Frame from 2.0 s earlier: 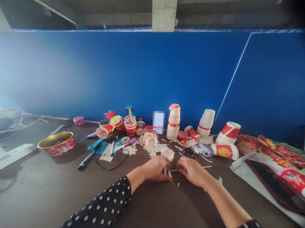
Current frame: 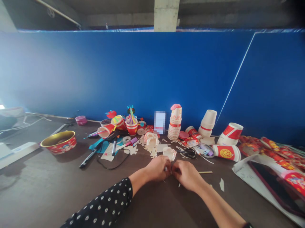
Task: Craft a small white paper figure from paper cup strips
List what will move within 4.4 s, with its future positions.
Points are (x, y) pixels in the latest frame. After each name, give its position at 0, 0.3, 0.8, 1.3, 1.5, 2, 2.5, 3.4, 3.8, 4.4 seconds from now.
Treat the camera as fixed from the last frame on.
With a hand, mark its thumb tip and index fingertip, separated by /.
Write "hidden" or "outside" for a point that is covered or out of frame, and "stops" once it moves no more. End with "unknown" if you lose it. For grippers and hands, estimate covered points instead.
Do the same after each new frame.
right hand: (175, 172)/(173, 174) (176, 173)/(176, 178) (176, 174)/(176, 180) (177, 174)/(174, 177) (178, 174)/(173, 175) (179, 174)/(173, 174) (180, 174)/(173, 177) (179, 175)/(175, 179) stops

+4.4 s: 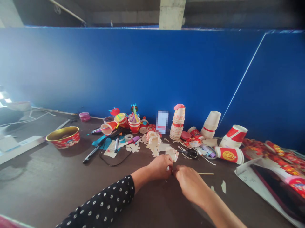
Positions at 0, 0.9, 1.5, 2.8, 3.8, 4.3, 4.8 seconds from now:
thin wooden stick: (203, 174) (203, 173) (201, 171) (200, 170) (196, 169) stops
left hand: (169, 171)/(172, 175) (169, 173)/(171, 173) (163, 165)/(171, 167) (169, 169)/(170, 171) (165, 165)/(170, 168) (165, 165)/(170, 169) (169, 168)/(169, 171)
right hand: (183, 177)/(176, 179) (180, 173)/(175, 176) (176, 169)/(173, 172) (183, 173)/(172, 169) (178, 173)/(173, 173) stops

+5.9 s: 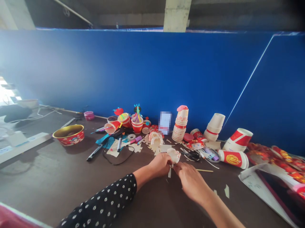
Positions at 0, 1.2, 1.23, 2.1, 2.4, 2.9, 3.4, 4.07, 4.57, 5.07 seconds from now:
thin wooden stick: (200, 170) (199, 169) (199, 169) (199, 167) (199, 167) (198, 166) (198, 165) (197, 164) (205, 167) (204, 168)
left hand: (167, 165)/(171, 168) (169, 165)/(170, 169) (170, 165)/(170, 169) (171, 164)/(171, 167) (169, 164)/(168, 168) (170, 164)/(170, 166) (171, 163)/(172, 167) (172, 162)/(173, 165) (171, 164)/(172, 167) (173, 167)/(172, 168)
right hand: (181, 172)/(173, 170) (182, 175)/(173, 171) (183, 174)/(173, 171) (183, 170)/(175, 169) (181, 169)/(175, 170) (179, 168)/(174, 168) (183, 170)/(175, 169) (182, 169)/(174, 167) (183, 168)/(178, 170) (182, 165)/(179, 167)

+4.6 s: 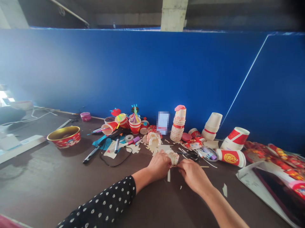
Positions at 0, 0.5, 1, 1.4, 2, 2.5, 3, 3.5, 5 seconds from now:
thin wooden stick: (203, 167) (202, 167) (203, 167) (203, 167) (203, 167) (206, 168) (183, 168) (183, 169) (201, 175)
right hand: (181, 168)/(176, 170) (180, 165)/(177, 167) (180, 165)/(177, 167) (180, 164)/(177, 167) (180, 164)/(178, 166) (184, 164)/(182, 167) (189, 166)/(188, 169) (189, 167)/(186, 170) (171, 173)/(171, 179)

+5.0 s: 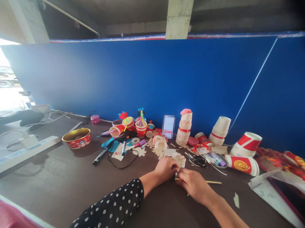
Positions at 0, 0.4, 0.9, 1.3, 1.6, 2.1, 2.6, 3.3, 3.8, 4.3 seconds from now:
thin wooden stick: (210, 182) (211, 183) (215, 184) (224, 187) (225, 187) (224, 194) (221, 191) (220, 190) stops
narrow white paper strip: (176, 175) (177, 172) hidden hidden hidden hidden hidden (180, 168) stops
left hand: (177, 168)/(178, 170) (175, 166)/(180, 167) (180, 177)/(182, 174) (180, 177)/(181, 178) (181, 178)/(181, 180) (179, 177)/(179, 176) (180, 177)/(179, 176) (177, 175)/(178, 177) stops
right hand: (178, 179)/(178, 184) (179, 176)/(180, 180) (183, 174)/(181, 176) (186, 169)/(186, 174) (187, 172)/(187, 177) (184, 174)/(186, 179) (183, 174)/(182, 180) stops

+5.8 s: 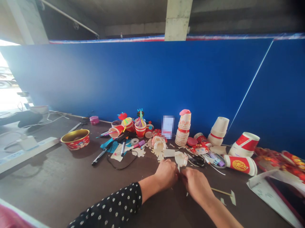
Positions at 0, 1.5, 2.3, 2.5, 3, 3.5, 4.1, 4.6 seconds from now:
thin wooden stick: hidden (220, 191) (215, 189) (216, 189) (215, 187) (214, 186) stops

